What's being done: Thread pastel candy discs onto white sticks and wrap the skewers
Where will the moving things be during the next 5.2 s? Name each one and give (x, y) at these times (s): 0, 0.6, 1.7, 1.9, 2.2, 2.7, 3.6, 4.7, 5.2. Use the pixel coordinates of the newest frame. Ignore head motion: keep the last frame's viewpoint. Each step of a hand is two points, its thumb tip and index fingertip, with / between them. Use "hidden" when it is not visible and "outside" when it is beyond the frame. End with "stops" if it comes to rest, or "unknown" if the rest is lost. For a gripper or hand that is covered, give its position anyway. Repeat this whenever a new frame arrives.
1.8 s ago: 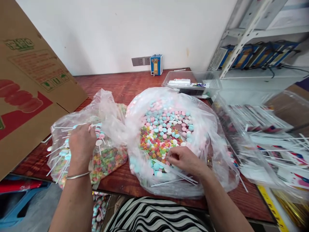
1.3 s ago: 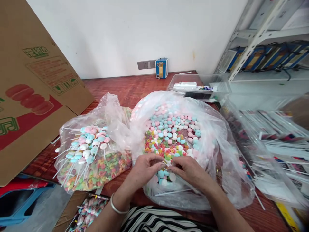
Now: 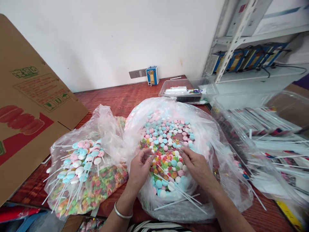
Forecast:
white stick for candy skewer: (178, 148) (180, 142) (171, 150) (168, 149) (169, 150) (170, 152) (173, 151) (171, 154) (170, 152)
blue and white candy disc: hidden hidden (160, 138) (162, 140) (162, 141) (167, 144) (172, 149) (169, 152) (168, 150)
left hand: (154, 157)/(153, 152) (161, 140)/(162, 140) (160, 138)/(158, 136) (162, 139)/(160, 138) (162, 140)/(160, 139) (167, 145)/(166, 143) (148, 145)/(153, 144) (163, 150)/(164, 151) (145, 140)/(147, 141)
right hand: (180, 153)/(177, 156) (185, 148)/(187, 158) (177, 156)/(170, 148) (173, 159)/(166, 149) (174, 158)/(166, 149) (174, 158)/(166, 149) (174, 153)/(177, 160) (172, 156)/(172, 163) (173, 155)/(174, 162)

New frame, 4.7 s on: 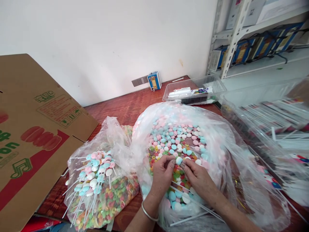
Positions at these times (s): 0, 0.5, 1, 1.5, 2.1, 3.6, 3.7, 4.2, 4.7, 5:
white stick for candy skewer: (181, 162) (180, 160) (178, 164) (179, 162) (191, 152) (196, 151) (197, 153) (185, 158) (182, 162) (182, 163)
blue and white candy disc: (179, 160) (178, 158) (176, 162) (176, 160) (189, 151) (194, 147) (194, 147) (184, 156) (181, 161) (180, 162)
pink and blue candy disc: hidden hidden hidden hidden hidden (185, 151) (188, 154) (170, 147) (169, 147) (172, 149)
green gummy ring: (174, 158) (171, 157) (168, 155) (173, 156) (186, 147) hidden hidden (181, 152) (177, 158) (177, 158)
left hand: (172, 159)/(174, 159) (152, 148)/(155, 149) (168, 154)/(166, 154) (171, 152)/(176, 153) (169, 143)/(172, 143) (187, 151)/(186, 148) (190, 156)/(189, 153) (174, 148)/(171, 147) (172, 149)/(169, 146) (173, 153)/(173, 148)
right hand: (182, 164)/(183, 172) (183, 163)/(185, 172) (181, 167)/(185, 176) (183, 166)/(182, 173) (192, 158)/(195, 167) (190, 156)/(189, 156) (190, 156)/(187, 152) (188, 162)/(189, 172) (184, 166)/(189, 177) (183, 166)/(187, 177)

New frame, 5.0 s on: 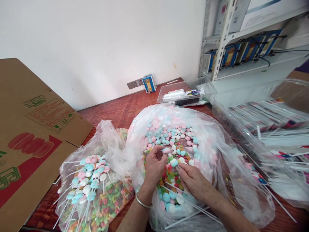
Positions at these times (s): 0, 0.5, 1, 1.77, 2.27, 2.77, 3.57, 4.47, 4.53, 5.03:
pink and blue candy disc: (166, 150) (172, 156) (162, 156) (167, 155) (165, 156) (163, 158) (169, 153) (166, 156) stops
left hand: (167, 154)/(167, 150) (172, 161)/(172, 155) (159, 149)/(165, 150) (160, 152)/(162, 146) (145, 158)/(150, 155) (155, 151)/(157, 153) (148, 153)/(152, 150) (159, 152)/(158, 151) stops
right hand: (176, 167)/(181, 178) (177, 165)/(178, 172) (177, 168)/(178, 175) (175, 166)/(177, 173) (176, 167)/(179, 174) (175, 168)/(177, 175) (180, 162)/(183, 171) (177, 167)/(181, 174) stops

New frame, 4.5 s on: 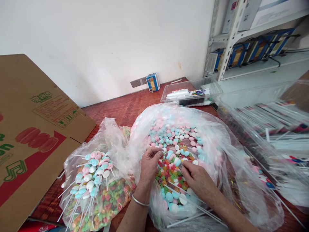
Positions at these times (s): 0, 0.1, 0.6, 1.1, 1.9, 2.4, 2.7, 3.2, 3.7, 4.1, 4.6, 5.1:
white stick for candy skewer: (177, 162) (177, 162) (177, 162) (174, 164) (187, 152) (194, 148) (193, 148) (193, 149) (196, 146) (189, 148) (180, 158) (180, 159)
blue and white candy disc: (177, 162) (177, 162) (177, 162) (174, 164) (187, 152) (194, 149) (194, 149) (194, 149) (197, 148) (190, 149) (181, 158) (180, 159)
pink and blue candy disc: (170, 155) (170, 155) (170, 155) (167, 158) (182, 146) (189, 141) (188, 142) (188, 143) (192, 140) (183, 141) (174, 152) (174, 152)
white and blue candy disc: hidden hidden hidden hidden hidden hidden hidden hidden (179, 142) (186, 157) (161, 144) (163, 145)
left hand: (162, 152)/(162, 150) (162, 152)/(161, 150) (163, 152)/(162, 151) (161, 148)/(166, 148) (172, 142)/(176, 140) (175, 152)/(176, 153) (174, 139)/(173, 137) (173, 141)/(176, 138) (179, 145)/(178, 142) (192, 162)/(188, 154) (164, 146)/(161, 143) (165, 148)/(162, 144)
right hand: (181, 167)/(185, 175) (181, 167)/(185, 175) (181, 167)/(184, 175) (179, 169)/(182, 178) (189, 159)/(188, 164) (195, 154)/(195, 161) (194, 154)/(195, 161) (194, 155)/(194, 160) (195, 153)/(194, 156) (189, 156)/(186, 154) (187, 163)/(190, 173) (185, 163)/(189, 174)

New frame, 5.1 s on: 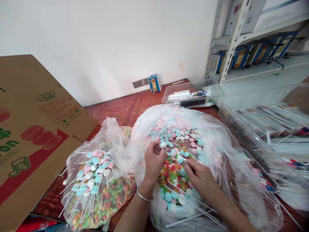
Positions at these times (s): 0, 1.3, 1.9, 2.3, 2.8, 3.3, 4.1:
white stick for candy skewer: (180, 159) (175, 157) (175, 158) (168, 157) (174, 162) (99, 150) hidden
blue and white candy disc: (180, 159) (178, 159) (178, 162) (172, 161) (176, 166) hidden hidden
pink and blue candy disc: (174, 153) (171, 153) (173, 156) (165, 154) (171, 157) hidden hidden
white and blue candy disc: (163, 145) (164, 146) (167, 148) (160, 147) (167, 149) (99, 145) hidden
left hand: (165, 148)/(162, 144) (163, 141)/(167, 144) (166, 145)/(173, 152) (156, 141)/(160, 139) (161, 144)/(167, 148) (106, 147)/(102, 139) (174, 183)/(175, 179)
right hand: (185, 164)/(188, 174) (183, 167)/(181, 173) (183, 169)/(180, 173) (178, 169)/(175, 164) (178, 177)/(179, 178) (183, 165)/(181, 165) (178, 186)/(185, 193)

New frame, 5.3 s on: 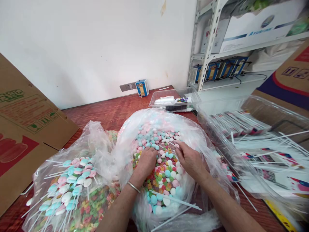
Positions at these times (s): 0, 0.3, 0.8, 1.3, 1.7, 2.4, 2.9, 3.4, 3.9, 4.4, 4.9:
white stick: (174, 144) (177, 143) (174, 144) (162, 154) (161, 154) (159, 158) (161, 158) (163, 160) (165, 156) (163, 161) (159, 166)
pink and white candy disc: hidden hidden (160, 159) (151, 149) (153, 150) (153, 150) (154, 151) (159, 153) (161, 153) (158, 159) (154, 164)
left hand: (156, 157)/(160, 156) (154, 154)/(157, 149) (160, 162)/(164, 157) (151, 148)/(151, 146) (153, 151)/(152, 147) (155, 152)/(152, 147) (157, 153)/(154, 148) (161, 155)/(159, 150) (146, 161)/(147, 151) (139, 162)/(142, 164) (139, 162)/(140, 163)
right hand: (177, 147)/(173, 144) (180, 146)/(177, 145) (178, 148)/(177, 150) (169, 159)/(161, 155) (167, 159)/(159, 156) (164, 163)/(165, 172) (164, 162)/(168, 172) (165, 163)/(166, 172) (167, 158)/(169, 167) (165, 162)/(167, 171) (162, 167)/(164, 174)

